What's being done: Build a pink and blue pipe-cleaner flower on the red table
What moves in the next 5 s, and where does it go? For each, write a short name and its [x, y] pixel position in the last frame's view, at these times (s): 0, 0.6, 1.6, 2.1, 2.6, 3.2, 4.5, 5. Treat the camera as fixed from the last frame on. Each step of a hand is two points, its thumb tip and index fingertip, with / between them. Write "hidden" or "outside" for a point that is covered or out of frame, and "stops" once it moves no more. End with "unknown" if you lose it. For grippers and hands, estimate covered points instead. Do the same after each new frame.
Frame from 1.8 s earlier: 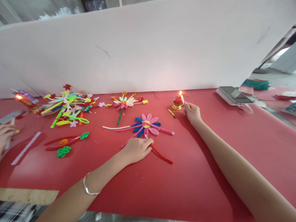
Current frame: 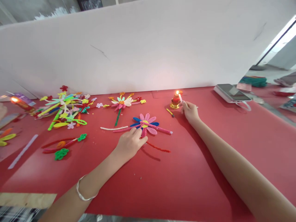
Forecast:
red pipe cleaner with pale tip: [154, 146] [157, 146] [144, 147] [143, 145] [140, 142] [141, 147] [143, 147] [141, 141]
left hand: [140, 138]/[143, 140] [145, 145]/[148, 145] [152, 149]/[150, 150] [149, 144]/[153, 142] [148, 143]/[152, 141] [148, 148]/[154, 140] [147, 146]/[155, 144] [146, 142]/[149, 142]

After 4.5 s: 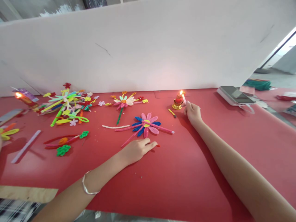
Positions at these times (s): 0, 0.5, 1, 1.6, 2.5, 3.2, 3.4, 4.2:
red pipe cleaner with pale tip: [144, 146] [142, 141] [141, 140] [141, 140] [141, 141] [141, 143] stops
left hand: [148, 146]/[156, 144] [147, 141]/[150, 141] [142, 140]/[149, 140] [150, 140]/[145, 144] [148, 139]/[148, 140] [149, 141]/[145, 144] [149, 141]/[145, 144] [149, 141]/[147, 142]

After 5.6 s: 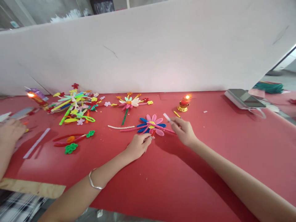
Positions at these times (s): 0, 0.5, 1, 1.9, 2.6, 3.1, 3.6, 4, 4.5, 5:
translucent glue stick: [168, 118] [161, 134] [161, 138] [161, 138] [161, 138] [161, 138] [161, 138] [162, 139] stops
red pipe cleaner with pale tip: [143, 142] [144, 143] [143, 144] [144, 144] [144, 144] [144, 144] [144, 145] [144, 144] [144, 145] [145, 148]
left hand: [151, 138]/[154, 141] [154, 139]/[153, 147] [153, 139]/[151, 148] [153, 140]/[151, 148] [153, 141]/[150, 149] [153, 141]/[147, 149] [153, 141]/[149, 149] [153, 141]/[151, 148] [153, 142]/[150, 149] [156, 144]/[153, 152]
right hand: [172, 122]/[168, 124] [166, 136]/[167, 142] [165, 139]/[167, 145] [166, 139]/[165, 145] [166, 139]/[167, 145] [167, 140]/[168, 146] [169, 140]/[170, 146] [168, 139]/[171, 147] [167, 140]/[167, 144] [166, 141]/[168, 146]

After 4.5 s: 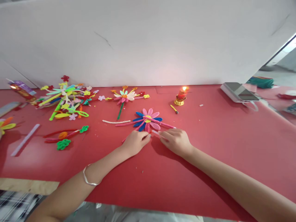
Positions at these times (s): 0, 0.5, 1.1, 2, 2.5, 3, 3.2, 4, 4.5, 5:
translucent glue stick: [158, 134] [159, 134] [163, 131] [156, 135] [155, 137] [155, 137] [155, 137] [158, 130] [159, 128] [160, 125]
red pipe cleaner with pale tip: [140, 139] [141, 143] [128, 131] [131, 134] [133, 135] [134, 135] [135, 136] [136, 137] stops
left hand: [149, 136]/[146, 144] [151, 138]/[149, 146] [135, 119]/[139, 126] [137, 126]/[141, 122] [139, 128]/[142, 125] [139, 130]/[144, 124] [140, 131]/[144, 125] stops
right hand: [163, 134]/[163, 138] [161, 135]/[164, 140] [165, 132]/[163, 133] [160, 137]/[157, 138] [159, 139]/[157, 140] [160, 139]/[157, 140] [159, 139]/[157, 140] [159, 131]/[159, 134] [160, 128]/[160, 131] [161, 126]/[160, 129]

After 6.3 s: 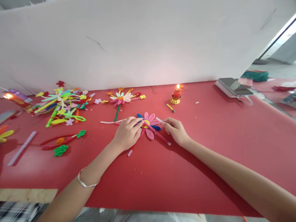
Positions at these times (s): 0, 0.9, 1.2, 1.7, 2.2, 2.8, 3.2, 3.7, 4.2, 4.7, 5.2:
translucent glue stick: [160, 121] [160, 121] [160, 122] [161, 120] [161, 121] [166, 118] [163, 127] [162, 129] [166, 126] [164, 126] [175, 106]
red pipe cleaner with pale tip: [136, 139] [136, 139] [136, 140] [130, 145] stops
red pipe cleaner with pale tip: [56, 138] [56, 138] [56, 138] [56, 138] [65, 134] [82, 110] [142, 131] [147, 134] [147, 130] [146, 132] [140, 127]
left hand: [140, 129]/[144, 123] [143, 130]/[145, 126] [143, 131]/[145, 126] [88, 118]/[87, 121] [76, 123]/[68, 131] [94, 110]/[94, 106] [147, 136]/[152, 134] [148, 137]/[152, 136] [142, 131]/[144, 132] [142, 133]/[142, 135] [139, 130]/[140, 130]
right hand: [161, 122]/[162, 127] [161, 122]/[161, 127] [161, 122]/[162, 127] [162, 122]/[163, 126] [162, 122]/[163, 126] [166, 119]/[166, 125] [158, 134]/[163, 135] [156, 136]/[159, 136] [160, 131]/[167, 132] [160, 131]/[166, 133] [178, 109]/[175, 111]

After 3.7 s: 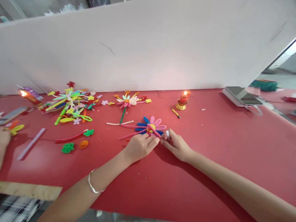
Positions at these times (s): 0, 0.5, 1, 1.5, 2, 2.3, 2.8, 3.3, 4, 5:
translucent glue stick: [168, 134] [173, 132] [171, 131] [182, 112] [191, 100] stops
red pipe cleaner with pale tip: [155, 138] [155, 134] [154, 135] [148, 130] [148, 130] [149, 132] [150, 133] stops
left hand: [154, 141]/[157, 140] [148, 135]/[149, 136] [148, 136]/[147, 139] [145, 133]/[145, 134] [147, 134]/[146, 134] [147, 136]/[149, 133] [148, 136]/[149, 133] [148, 136]/[148, 137] stops
right hand: [162, 141]/[165, 141] [166, 135]/[173, 137] [166, 135]/[172, 138] [184, 115]/[181, 117] [193, 103]/[189, 104] [190, 102]/[189, 105] [188, 103]/[191, 105] [190, 102]/[192, 105] stops

